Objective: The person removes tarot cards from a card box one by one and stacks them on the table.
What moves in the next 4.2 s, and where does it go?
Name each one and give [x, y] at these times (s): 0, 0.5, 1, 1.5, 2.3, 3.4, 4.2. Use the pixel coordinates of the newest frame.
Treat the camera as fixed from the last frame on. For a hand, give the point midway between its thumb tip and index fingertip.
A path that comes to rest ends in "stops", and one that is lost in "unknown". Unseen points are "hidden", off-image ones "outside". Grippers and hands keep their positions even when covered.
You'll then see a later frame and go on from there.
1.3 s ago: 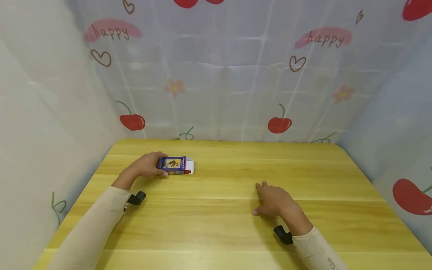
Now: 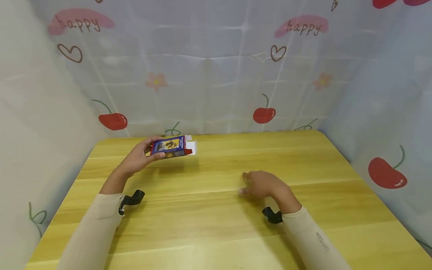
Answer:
tarot card with red figure and yellow coins: hidden hidden hidden hidden [196, 149] [201, 152] [207, 146]
right hand: [241, 180] [207, 140] [196, 144] [196, 146] [202, 144] [211, 145] [223, 149]

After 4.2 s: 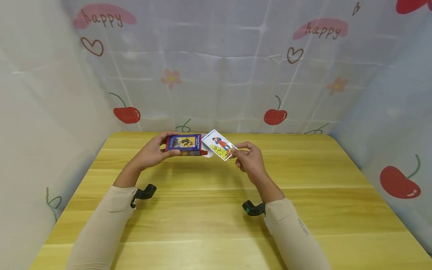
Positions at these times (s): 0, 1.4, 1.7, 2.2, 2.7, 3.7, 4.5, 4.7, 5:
tarot card with red figure and yellow coins: [219, 145] [260, 160] [261, 164] [261, 167] stops
right hand: [235, 148] [270, 168] [272, 171] [273, 179] [273, 181] [273, 180] [225, 146] [216, 144] [209, 145]

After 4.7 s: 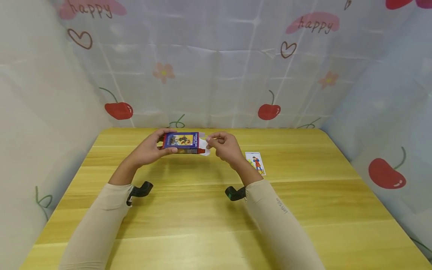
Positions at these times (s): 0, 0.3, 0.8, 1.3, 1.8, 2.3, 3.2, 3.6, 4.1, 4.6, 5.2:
yellow tarot card with red-robed figure: hidden hidden [203, 145] [206, 147] [209, 147] [213, 147] [253, 154] [256, 157] [257, 159] [256, 158] [249, 163]
right hand: [210, 139] [204, 141] [207, 140] [212, 141] [220, 142] [229, 143] [267, 160] [269, 165] [270, 167] [265, 169] [266, 177]

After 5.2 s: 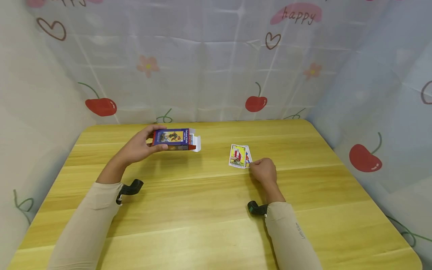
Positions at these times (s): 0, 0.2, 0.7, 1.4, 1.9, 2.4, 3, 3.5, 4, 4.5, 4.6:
white tarot card with blue and red figure: hidden hidden hidden hidden hidden hidden [191, 138] [197, 139] [199, 140] [201, 139] [202, 138]
right hand: [255, 168] [255, 168] [242, 157] [246, 152] [246, 152] [202, 135] [194, 134] [206, 132] [208, 134] [216, 136] [219, 137]

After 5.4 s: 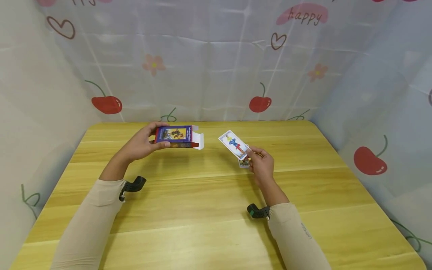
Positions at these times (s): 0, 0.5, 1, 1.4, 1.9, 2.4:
white tarot card with blue and red figure: [234, 145] [239, 147] [245, 151] [246, 152] stops
right hand: [249, 149] [253, 154] [257, 158] [258, 160] [255, 163] [254, 165]

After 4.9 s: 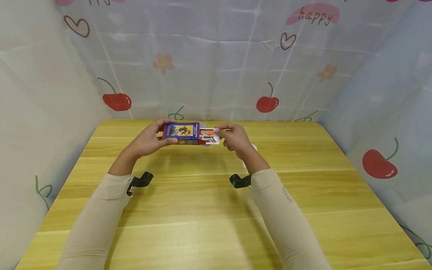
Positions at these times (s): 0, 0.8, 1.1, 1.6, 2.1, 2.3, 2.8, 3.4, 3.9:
tarot card with gray arch and orange figure: [209, 136] [212, 139] [213, 140] [220, 139] [251, 150] [251, 153] stops
right hand: [217, 130] [224, 135] [227, 138] [238, 143] [261, 158] [262, 160] [258, 161] [260, 163] [259, 167]

